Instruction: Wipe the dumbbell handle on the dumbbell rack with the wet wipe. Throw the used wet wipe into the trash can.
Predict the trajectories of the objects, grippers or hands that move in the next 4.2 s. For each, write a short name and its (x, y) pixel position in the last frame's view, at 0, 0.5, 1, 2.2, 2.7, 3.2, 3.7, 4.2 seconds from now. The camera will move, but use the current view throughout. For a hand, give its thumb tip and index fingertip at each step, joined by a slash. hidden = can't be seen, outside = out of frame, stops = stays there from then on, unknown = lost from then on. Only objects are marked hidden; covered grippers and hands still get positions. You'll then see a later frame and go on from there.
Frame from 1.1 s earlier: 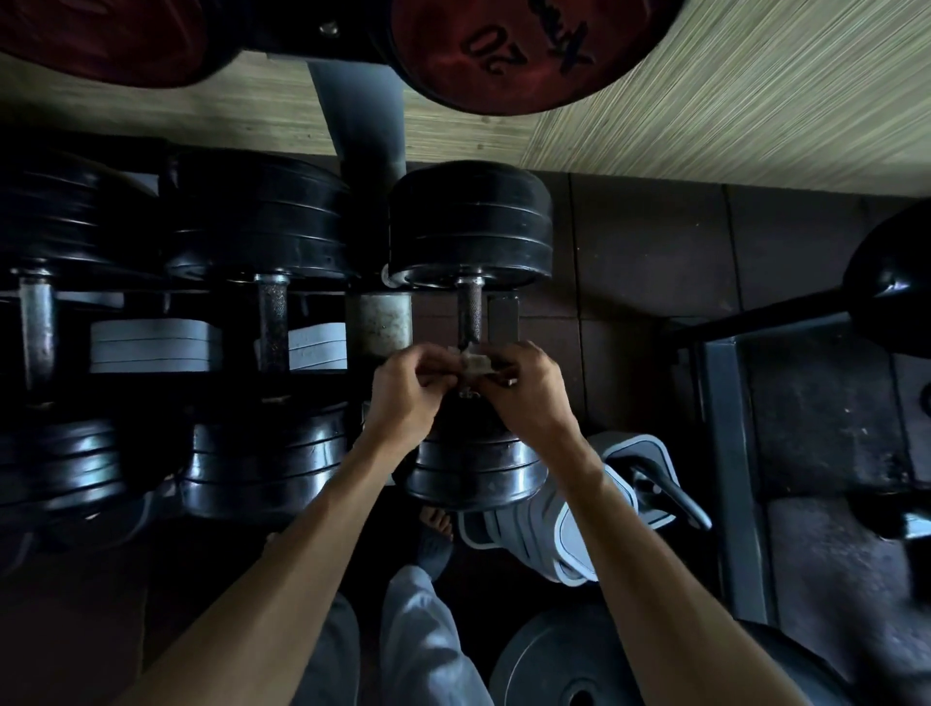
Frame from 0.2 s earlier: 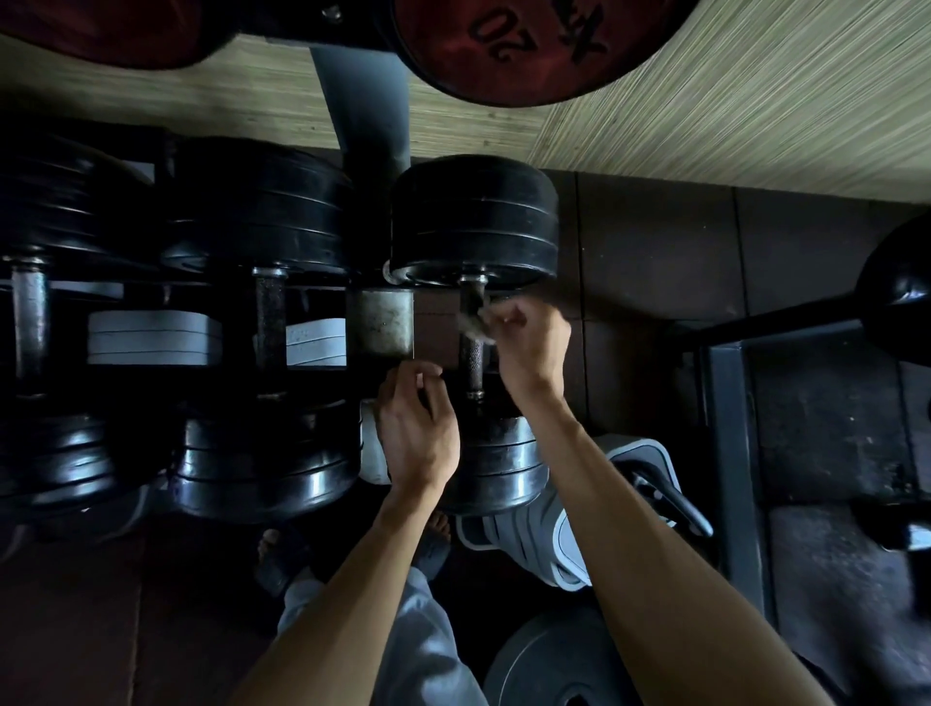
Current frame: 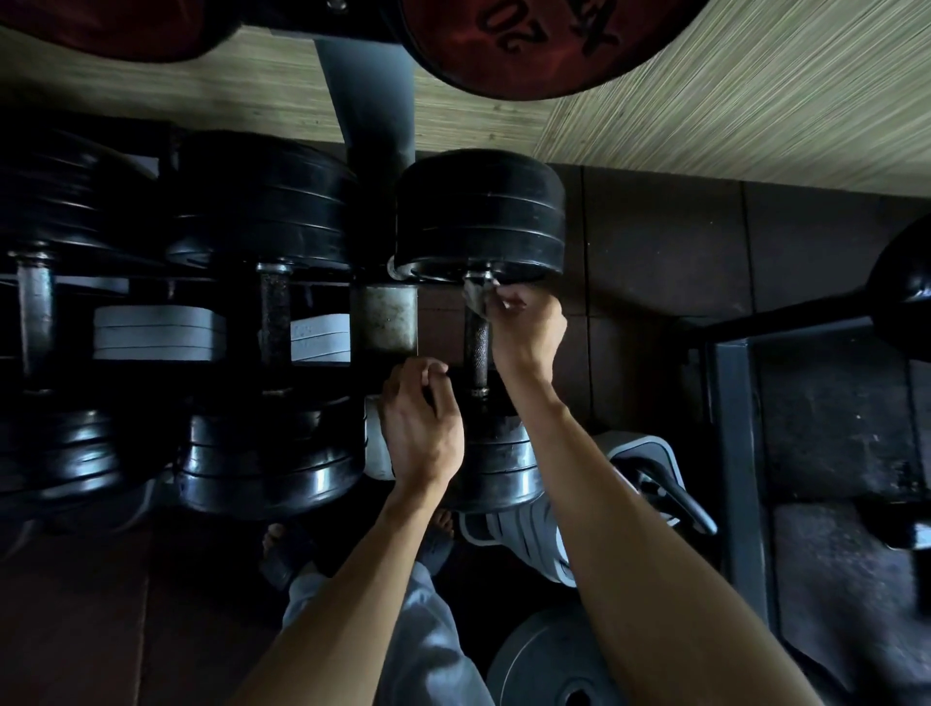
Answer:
crumpled white wet wipe: (479, 297) (478, 340) (489, 352) (556, 672) outside hidden hidden hidden
left hand: (431, 373)/(446, 373) (432, 375)/(446, 375) (433, 376)/(447, 378) (460, 649)/(456, 619) outside unknown
right hand: (493, 294)/(493, 295) (477, 330)/(486, 329) (489, 344)/(487, 350) (555, 691)/(546, 687) outside unknown

